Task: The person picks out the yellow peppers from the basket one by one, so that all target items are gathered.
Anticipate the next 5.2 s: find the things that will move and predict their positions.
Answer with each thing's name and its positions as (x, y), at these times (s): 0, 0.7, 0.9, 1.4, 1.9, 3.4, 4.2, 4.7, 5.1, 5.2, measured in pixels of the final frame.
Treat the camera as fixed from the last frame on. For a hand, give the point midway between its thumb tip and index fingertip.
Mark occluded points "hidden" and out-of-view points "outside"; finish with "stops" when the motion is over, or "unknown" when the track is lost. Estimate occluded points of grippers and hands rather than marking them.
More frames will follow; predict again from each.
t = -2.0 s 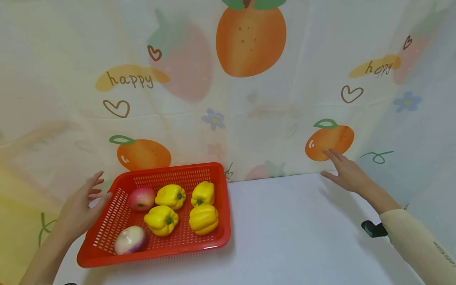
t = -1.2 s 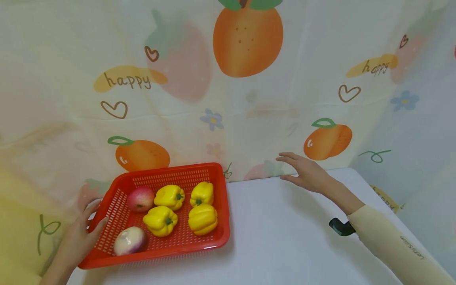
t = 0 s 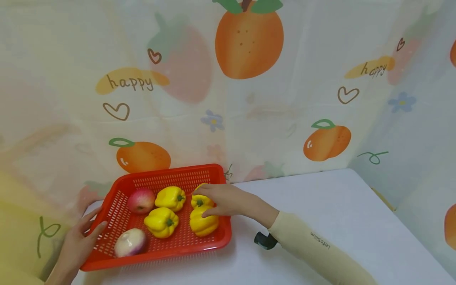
yellow bell pepper: (204, 222) (201, 222) (201, 222) (198, 223) (194, 209) (242, 177) (245, 187) stops
right hand: (194, 206) (189, 228) (190, 228) (186, 229) (180, 206) (235, 176) (239, 185) (235, 174) (229, 173) (226, 175)

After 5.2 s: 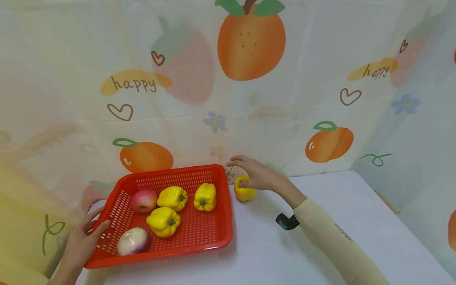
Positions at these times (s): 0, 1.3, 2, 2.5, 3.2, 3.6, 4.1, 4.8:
yellow bell pepper: (205, 197) (203, 198) (199, 200) (193, 195) (209, 181) (232, 169) (259, 167) (269, 174)
right hand: (228, 176) (193, 204) (192, 201) (187, 195) (203, 178) (228, 165) (256, 164) (265, 171)

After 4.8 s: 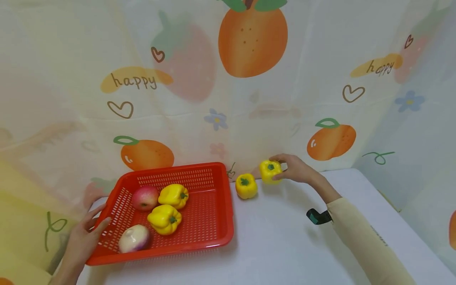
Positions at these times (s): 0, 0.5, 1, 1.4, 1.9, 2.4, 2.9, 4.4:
right hand: (266, 169) (265, 175) (267, 175) (267, 170) (266, 166) (251, 167) (223, 179) (160, 218)

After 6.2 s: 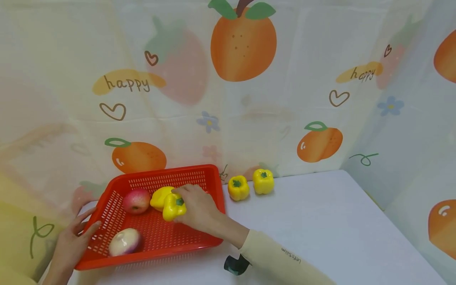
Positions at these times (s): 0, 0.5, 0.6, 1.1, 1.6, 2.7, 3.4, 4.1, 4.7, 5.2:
yellow bell pepper: (175, 207) (190, 196) (196, 193) (229, 179) (258, 168) (284, 179) stops
right hand: (169, 206) (184, 195) (190, 191) (222, 178) (252, 168) (279, 175) (276, 166) (265, 162) (229, 163) (199, 171)

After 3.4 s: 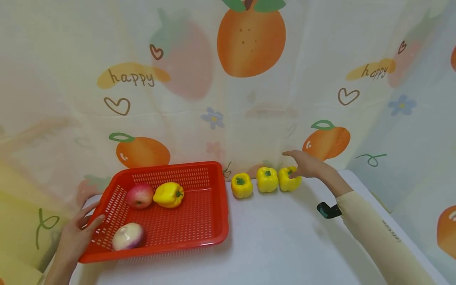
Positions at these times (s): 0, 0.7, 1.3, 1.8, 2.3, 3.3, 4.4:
right hand: (281, 165) (269, 161) (233, 161) (202, 168) (180, 179) (167, 191) (165, 186)

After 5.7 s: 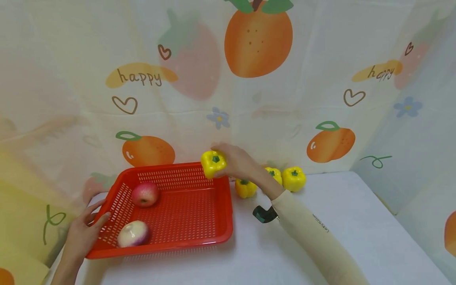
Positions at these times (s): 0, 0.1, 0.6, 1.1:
yellow bell pepper: (213, 164) (220, 161) (252, 156) (280, 157)
right hand: (208, 162) (215, 159) (247, 155) (275, 156)

